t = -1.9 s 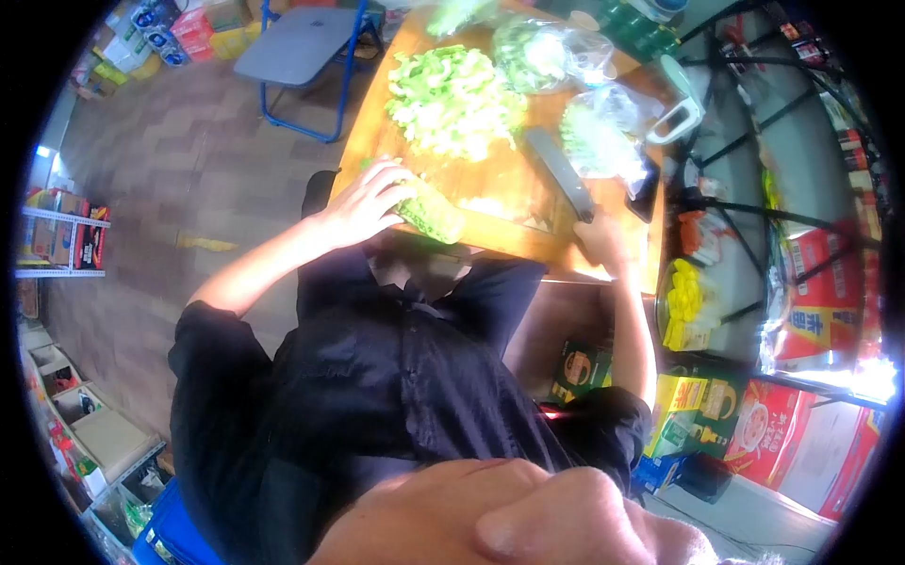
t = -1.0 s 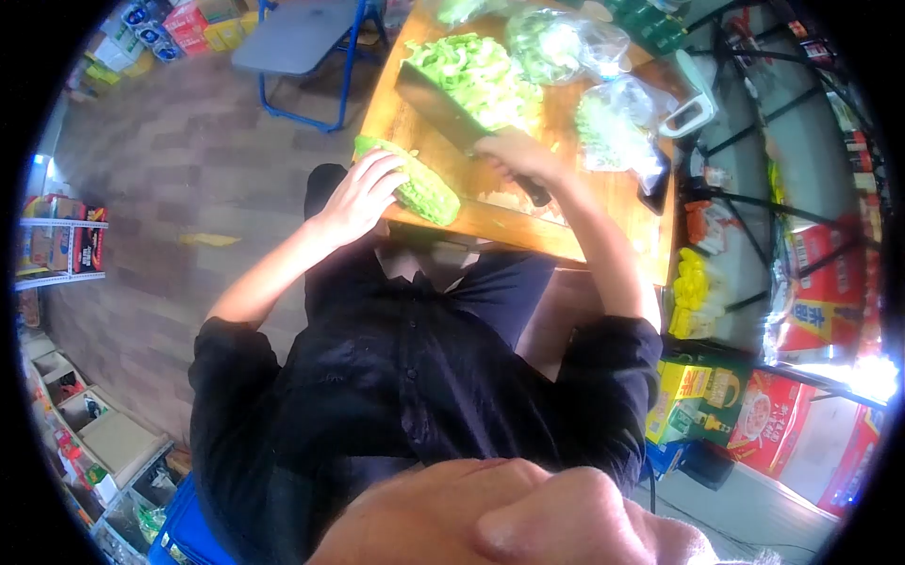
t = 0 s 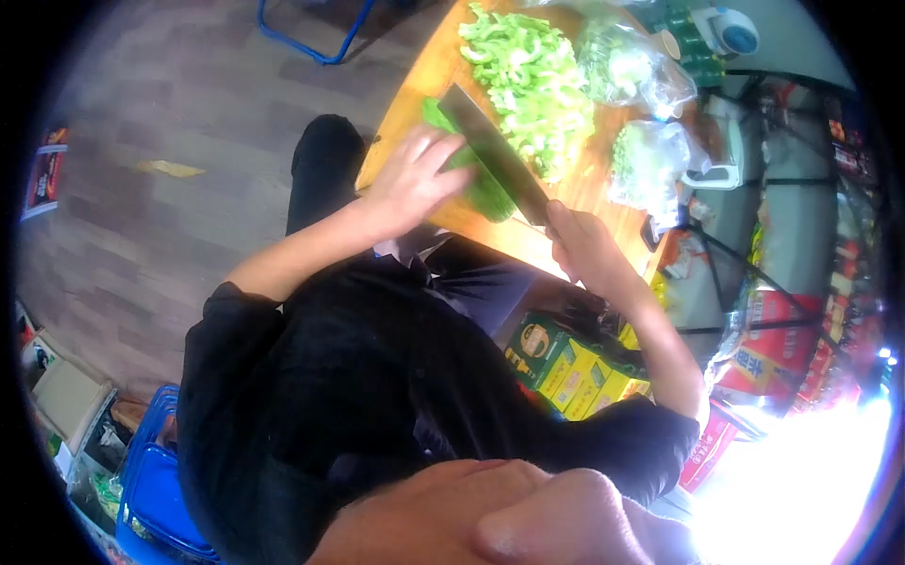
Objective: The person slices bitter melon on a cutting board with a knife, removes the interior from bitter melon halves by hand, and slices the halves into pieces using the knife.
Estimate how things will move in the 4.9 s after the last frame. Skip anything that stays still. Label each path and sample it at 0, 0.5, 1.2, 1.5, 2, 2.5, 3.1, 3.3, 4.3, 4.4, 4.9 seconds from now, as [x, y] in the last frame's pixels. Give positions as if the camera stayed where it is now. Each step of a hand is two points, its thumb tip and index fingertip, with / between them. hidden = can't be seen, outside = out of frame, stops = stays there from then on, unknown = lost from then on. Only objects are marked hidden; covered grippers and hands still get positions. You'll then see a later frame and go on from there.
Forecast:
cleaver with black handle: [495, 155] [481, 145] [486, 150] [497, 172] [513, 199] [489, 178] [464, 156] [431, 127] [604, 256] [599, 259] [567, 277]
bitter melon half: [474, 172] [461, 155] [469, 169] [469, 169] [477, 177] [474, 179] [471, 183] [466, 190] [468, 214] stops
left hand: [456, 188]/[471, 166] [448, 183]/[465, 164] [456, 192]/[473, 167] [457, 191]/[472, 168] [457, 190]/[474, 171] [451, 194]/[470, 176] [455, 197]/[470, 181] [446, 196]/[463, 183] [436, 233]/[447, 229] [465, 245]/[471, 232] [551, 295]/[563, 264]
right hand: [555, 200]/[557, 243] [534, 187]/[549, 229] [527, 182]/[547, 229] [549, 215]/[551, 239] [568, 274]/[554, 246] [531, 242]/[527, 216] [510, 214]/[498, 193] [465, 182]/[470, 177] [616, 295]/[582, 319] [598, 299]/[571, 320] [550, 339]/[546, 351]

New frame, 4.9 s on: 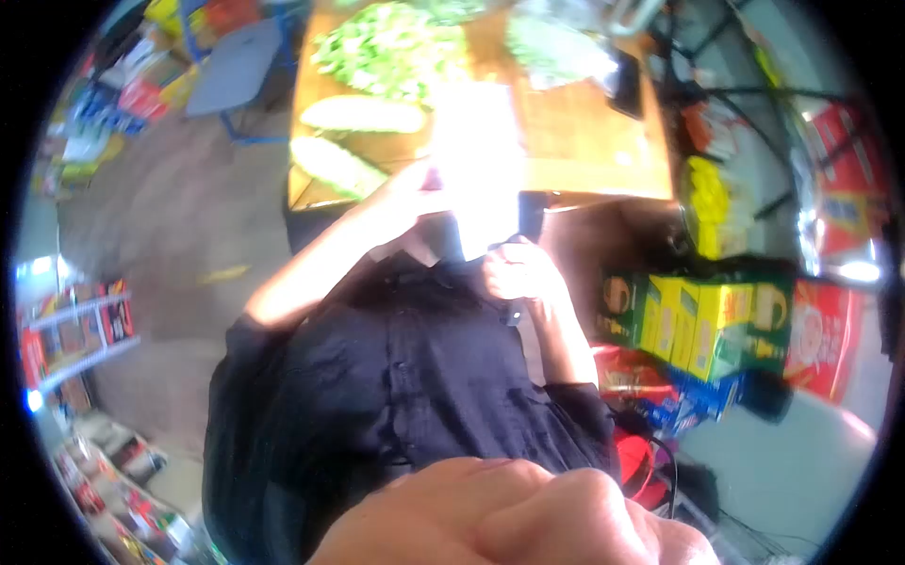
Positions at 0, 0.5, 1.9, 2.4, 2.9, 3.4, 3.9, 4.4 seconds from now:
cleaver with black handle: [481, 172] [465, 174] [423, 168] [587, 154] [567, 133] stops
bitter melon half: [363, 114] [363, 114] [363, 114] [363, 114] [363, 114] [375, 110] [393, 78] [397, 118]
left hand: [459, 196]/[469, 163] [445, 199]/[450, 161] [368, 187]/[385, 165] [326, 204]/[339, 188] [302, 195]/[304, 177] [349, 120]/[356, 93] [360, 98]/[354, 80] [380, 114]/[400, 98]
right hand: [503, 247]/[515, 266] [495, 250]/[519, 270] [448, 247]/[479, 264] [601, 211]/[612, 215] [580, 177]/[600, 176] [427, 144]/[438, 140] [449, 121]/[448, 109] [438, 73]/[457, 26]

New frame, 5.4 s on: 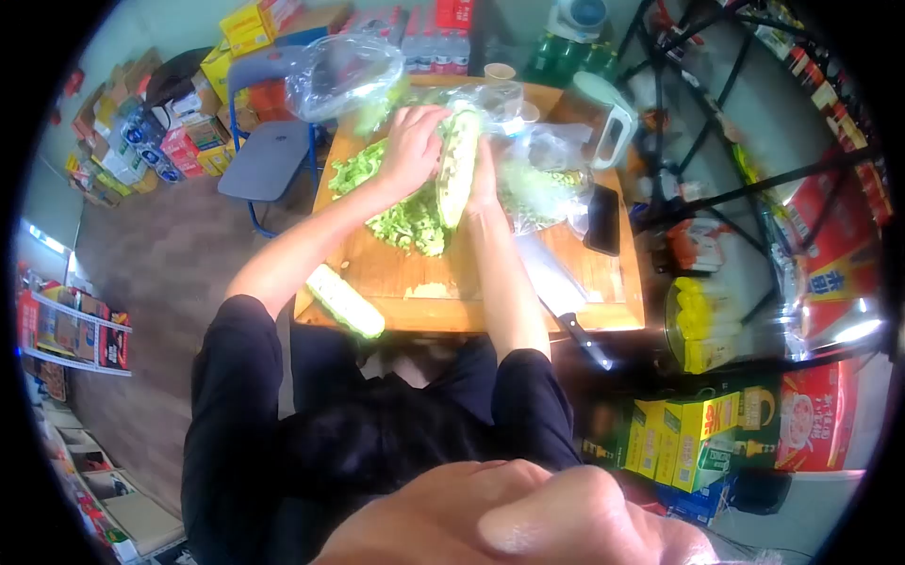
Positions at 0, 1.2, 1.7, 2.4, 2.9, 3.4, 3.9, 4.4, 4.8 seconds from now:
bitter melon half: [457, 167] [456, 202] [468, 176] [475, 177] [482, 172] [473, 184] [473, 182] [480, 182] [482, 183]
left hand: [435, 138]/[447, 114] [470, 164]/[461, 168] [481, 206]/[467, 186] [484, 219]/[470, 192] [478, 187]/[468, 193] [483, 219]/[470, 198] [481, 216]/[471, 201] [475, 190]/[462, 196] [465, 123]/[471, 116]
right hand: [485, 134]/[449, 130] [483, 155]/[450, 152] [483, 156]/[454, 155] [486, 153]/[467, 156] [499, 153]/[477, 151] [487, 159]/[466, 161] [491, 165]/[472, 168] [500, 157]/[481, 159] [506, 154]/[486, 153]

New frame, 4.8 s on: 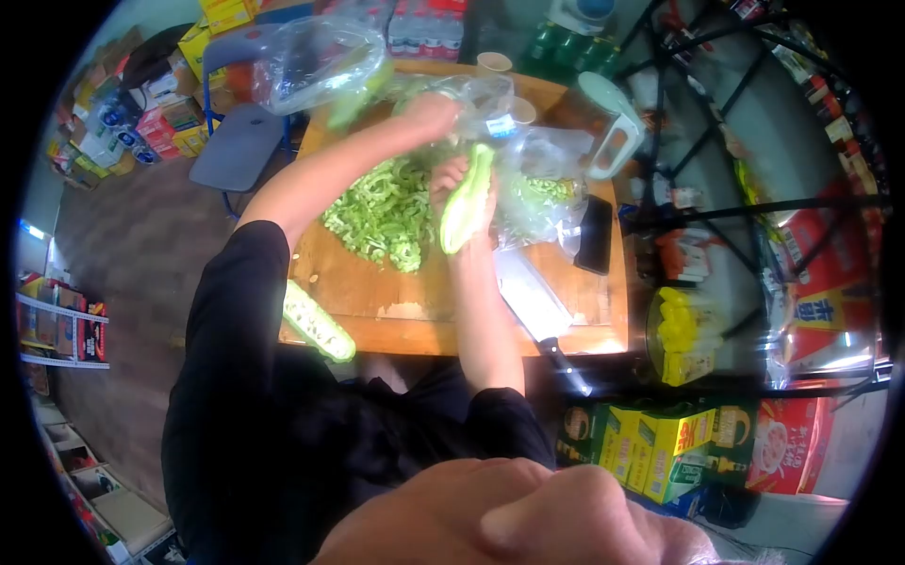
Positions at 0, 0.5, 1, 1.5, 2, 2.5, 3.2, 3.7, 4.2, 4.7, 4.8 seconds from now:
bitter melon half: [317, 322] [317, 322] [317, 322] [317, 322] [317, 322] [317, 322] [322, 318] [305, 237] [343, 219] [349, 260] [347, 263]
bitter melon half: [467, 198] [472, 199] [471, 198] [477, 197] [477, 202] [465, 224] [452, 262] [465, 258] stops
left hand: [451, 120]/[458, 112] [459, 92]/[446, 89] [505, 45]/[489, 44] [454, 120]/[454, 112] [461, 85]/[456, 84] [251, 275]/[258, 274] [290, 329]/[299, 286] [307, 296]/[283, 265] [333, 208]/[339, 169] [366, 212]/[357, 202] [360, 216]/[351, 209]
right hand: [496, 164]/[473, 162] [503, 164]/[479, 161] [502, 161]/[476, 159] [509, 160]/[479, 156] [515, 161]/[483, 157] [488, 172]/[450, 171] [446, 216]/[455, 221] [356, 199]/[345, 186] [379, 157]/[338, 154] [374, 176]/[350, 180] [365, 179]/[345, 183]

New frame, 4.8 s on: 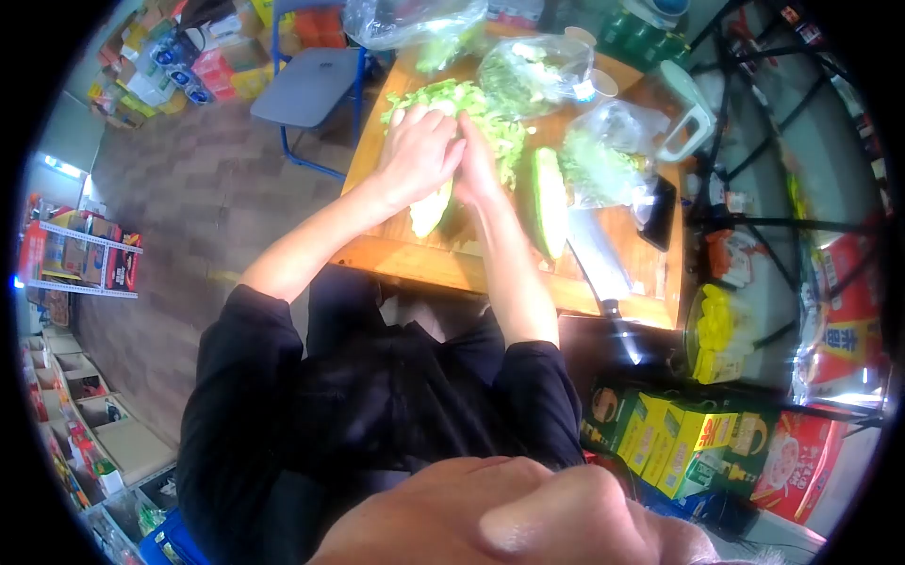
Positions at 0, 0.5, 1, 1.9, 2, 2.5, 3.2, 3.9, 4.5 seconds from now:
bitter melon half: [434, 191] [443, 160] [456, 144] [456, 147] [453, 148] [440, 120] [497, 121] [548, 120] [520, 338]
left hand: [461, 144]/[453, 136] [466, 156]/[453, 155] [461, 193]/[456, 162] [433, 205]/[441, 181] [437, 201]/[439, 181] [446, 175]/[439, 159] [492, 33]/[489, 40] [519, 47]/[512, 50] [387, 211]/[379, 175]
right hand: [465, 113]/[442, 115] [474, 112]/[447, 114] [485, 109]/[452, 109] [486, 111]/[450, 108] [483, 110]/[446, 108] [464, 118]/[429, 117] [523, 126]/[486, 105] [580, 130]/[538, 103] [547, 342]/[504, 318]

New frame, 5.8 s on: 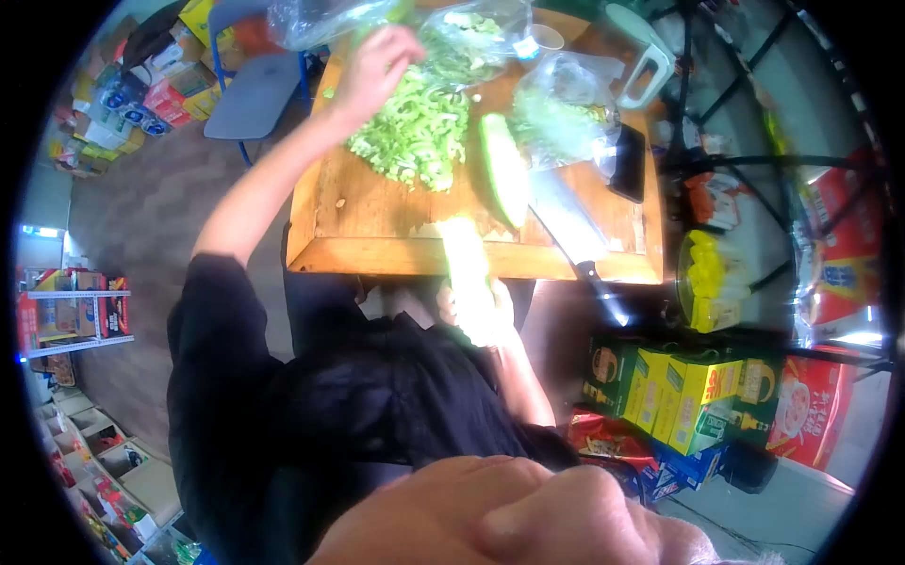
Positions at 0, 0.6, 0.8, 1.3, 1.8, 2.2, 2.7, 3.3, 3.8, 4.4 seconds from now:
cleaver with black handle: [568, 223] [568, 223] [568, 223] [568, 223] [565, 220] [571, 221] [625, 223] [369, 205] [381, 207] [368, 209]
bitter melon half: [468, 275] [479, 295] [472, 300] [466, 263] [316, 294] [350, 226] [335, 225] [305, 249] stops
left hand: [411, 56]/[421, 55] [477, 98]/[476, 98] [493, 53]/[494, 53] [467, 204]/[474, 178] [309, 243]/[350, 246] [365, 225]/[361, 221] [346, 243]/[351, 218] stops
right hand: [497, 275]/[446, 282] [508, 296]/[459, 296] [502, 296]/[450, 303] [499, 256]/[444, 262] [563, 284]/[579, 267] [576, 295]/[593, 287] [584, 323]/[591, 324] [381, 246]/[414, 249] [383, 237]/[419, 244] [378, 249]/[387, 237]

